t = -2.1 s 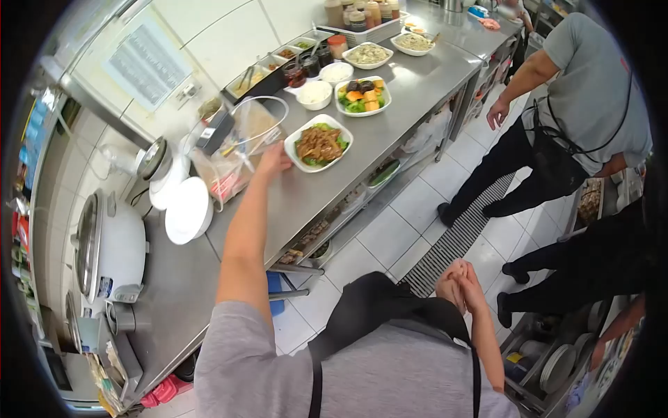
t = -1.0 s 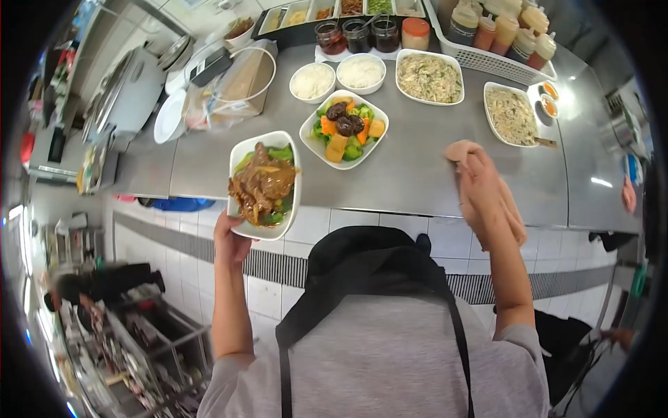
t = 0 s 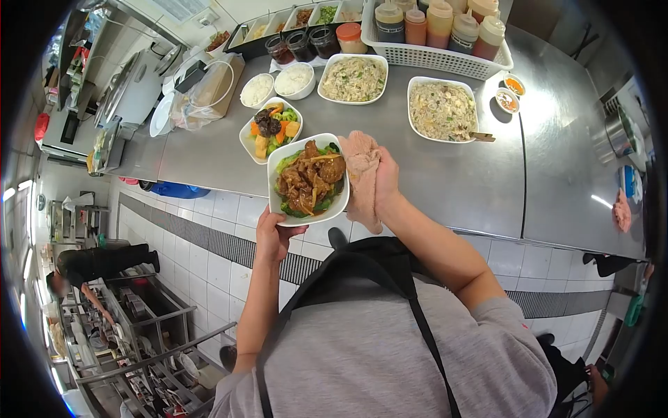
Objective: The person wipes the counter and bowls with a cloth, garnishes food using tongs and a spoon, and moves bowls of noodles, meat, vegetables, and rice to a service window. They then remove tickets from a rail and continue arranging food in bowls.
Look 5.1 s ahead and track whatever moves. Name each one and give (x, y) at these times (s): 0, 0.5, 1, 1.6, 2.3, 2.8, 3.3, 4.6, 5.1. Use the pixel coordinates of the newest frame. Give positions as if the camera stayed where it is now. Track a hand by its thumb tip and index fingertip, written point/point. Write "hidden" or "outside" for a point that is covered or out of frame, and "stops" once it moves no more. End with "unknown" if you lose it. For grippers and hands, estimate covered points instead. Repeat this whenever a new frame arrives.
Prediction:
square white bowl of meat and broccoli: (309, 180) (307, 166) (348, 151) stops
beige cloth: (361, 178) (361, 194) (346, 234) (261, 213) (160, 174) (163, 152) stops
small metal tongs: hidden hidden hidden hidden (182, 52) (215, 43) (218, 34) (363, 115) (359, 105)
left hand: (282, 215)/(288, 197) (281, 203)/(290, 187) (322, 183)/(326, 166) (292, 222)/(319, 212) (152, 166)/(150, 164) (205, 159)/(205, 164) (208, 157)/(206, 164) (314, 174)/(314, 167) (315, 178)/(316, 171)
right hand: (372, 145)/(349, 136) (375, 169)/(352, 164) (357, 219)/(335, 216) (270, 188)/(251, 195) (223, 213)/(212, 199) (226, 37)/(220, 28) (230, 29)/(235, 19) (394, 106)/(391, 104) (391, 95)/(389, 92)

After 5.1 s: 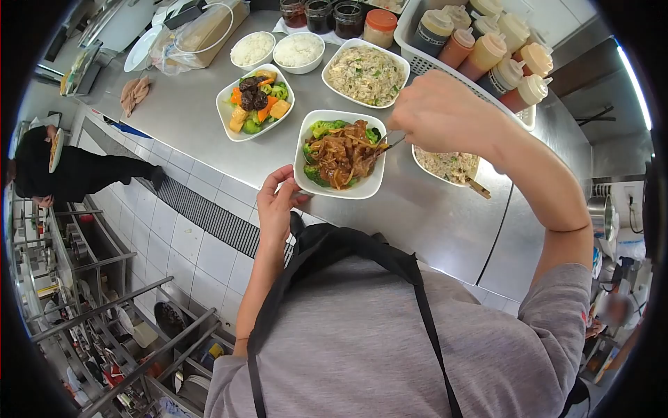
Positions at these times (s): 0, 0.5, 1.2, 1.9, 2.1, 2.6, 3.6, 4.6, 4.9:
small metal tongs: (388, 143) (325, 136) (356, 103) (344, 92) (354, 106) (355, 102) (431, 222) (573, 268) (555, 270)
pink cloth: (574, 291) (574, 291) (574, 291) (574, 291) (574, 291) (574, 291) (574, 291) (569, 284) (524, 284)
left hand: (293, 179)/(295, 168) (277, 185)/(279, 174) (279, 182)/(282, 172) (276, 185)/(279, 176) (284, 181)/(287, 172) (295, 184)/(299, 175) (319, 223)/(326, 218) (462, 283)/(461, 275) (494, 289)/(493, 270)
right hand: (417, 127)/(416, 123) (363, 116)/(355, 106) (386, 98)/(371, 84) (375, 86)/(360, 72) (383, 105)/(370, 92) (383, 96)/(373, 84) (407, 239)/(416, 216) (573, 269)/(574, 263) (529, 265)/(531, 266)

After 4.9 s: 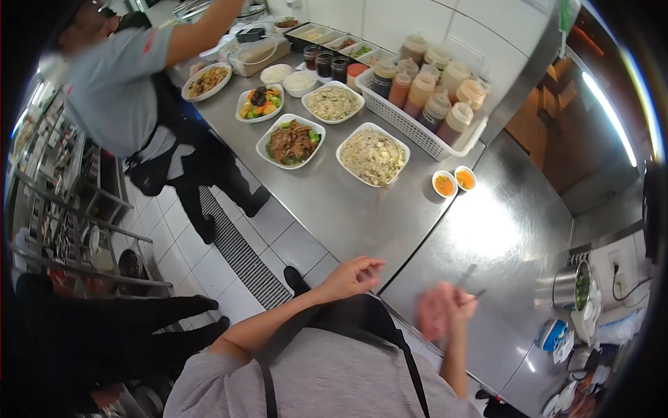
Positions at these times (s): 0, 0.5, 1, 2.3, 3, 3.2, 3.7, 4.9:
square white bowl of meat and broccoli: (291, 142) (291, 142) (291, 142) (291, 142) (291, 142) (297, 140) (304, 142) (323, 154)
small metal tongs: (470, 287) (273, 200) (211, 215) (357, 142) (354, 128) (356, 122) (438, 200) (426, 216)
pink cloth: (436, 310) (233, 233) (187, 213) (327, 198) (325, 209) stops
square white bowl of fried rice with a wooden clip: (373, 156) (373, 156) (373, 156) (373, 156) (373, 156) (373, 156) (373, 156) (380, 184)
left hand: (379, 279)/(384, 262) (219, 220)/(218, 218) (203, 200)/(202, 198) (306, 196)/(316, 184) (259, 153)/(256, 147) (267, 150)/(265, 140) (267, 140)/(272, 134) (287, 150)/(294, 143)
right hand: (446, 291)/(451, 294) (260, 224)/(269, 218) (211, 227)/(222, 223) (349, 161)/(364, 147) (347, 147)/(364, 126) (349, 139)/(365, 119) (409, 199)/(415, 205) (394, 209)/(407, 215)

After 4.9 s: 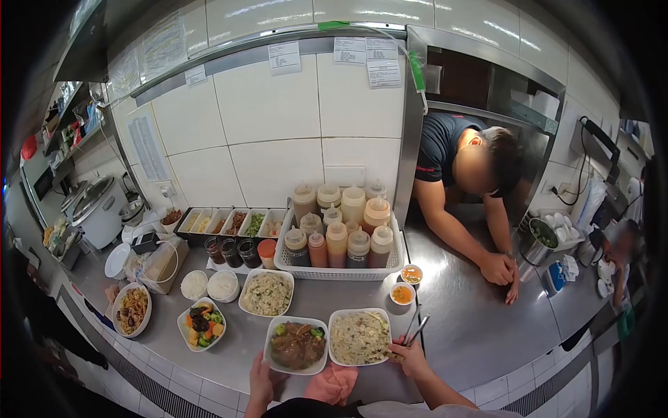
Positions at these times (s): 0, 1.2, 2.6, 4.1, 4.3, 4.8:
square white bowl of meat and broccoli: (296, 346) (335, 335) stops
small metal tongs: (414, 331) hidden (187, 312) (319, 387) (431, 374) (483, 350)
pink cloth: (332, 385) (332, 385) (332, 385) (318, 392) (392, 397) (444, 360)
square white bowl of fried rice with a wooden clip: (360, 336) (393, 332) stops
large round white bowl of noodles: (132, 309) (132, 309) (129, 309) (217, 374) (239, 368) (247, 359)
left hand: (267, 363)/(265, 351) (282, 359)/(281, 351) (123, 327)/(123, 330) (205, 413)/(208, 401) (223, 404)/(224, 392) (236, 396)/(235, 386)
right hand: (389, 346)/(400, 342) (462, 331)/(467, 335) (187, 327)/(195, 319) (323, 394)/(336, 380) (410, 391)/(422, 390) (470, 355)/(478, 353)

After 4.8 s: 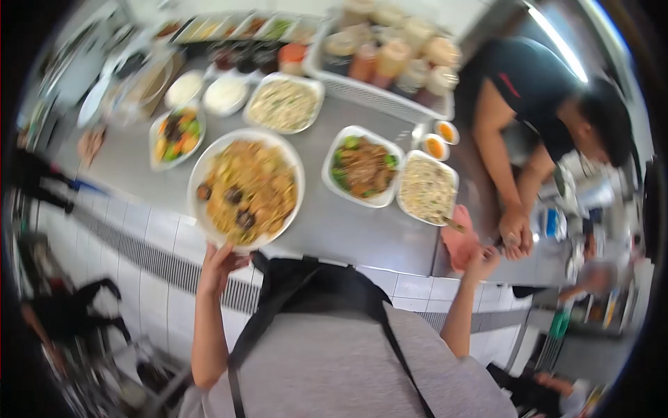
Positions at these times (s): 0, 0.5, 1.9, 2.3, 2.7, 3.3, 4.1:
small metal tongs: (495, 247) (297, 149) (223, 151) (250, 145) (225, 173) (227, 175) (224, 159)
pink cloth: (459, 238) (413, 234) stops
dark shiitake mushroom: (234, 195) (234, 195) (206, 159) (194, 225) stops
left hand: (229, 244)/(227, 229) (182, 214)/(185, 203) (188, 201)/(199, 195) stops
right hand: (482, 245)/(488, 248) (303, 174)/(312, 143) (229, 156)/(239, 142) (257, 149)/(270, 139) (235, 183)/(244, 167) (236, 181)/(252, 168) (234, 163)/(243, 150)

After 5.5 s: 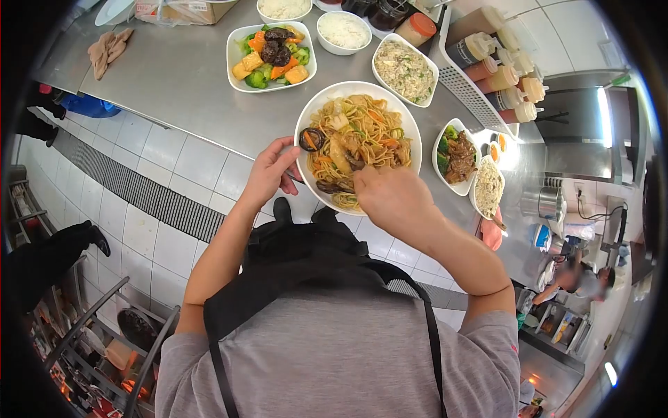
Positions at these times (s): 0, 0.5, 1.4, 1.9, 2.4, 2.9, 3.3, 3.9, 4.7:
small metal tongs: (356, 166) (368, 177) (425, 165) (414, 171) (427, 152) (405, 162) (420, 132) (401, 141) (419, 169)
right hand: (367, 200)/(371, 188) (386, 196)/(384, 173) (435, 177)/(439, 161) (424, 186)/(433, 177) (441, 168)/(456, 157) (420, 173)/(427, 166) (446, 143)/(458, 128) (418, 155)/(427, 143) (436, 178)/(446, 173)

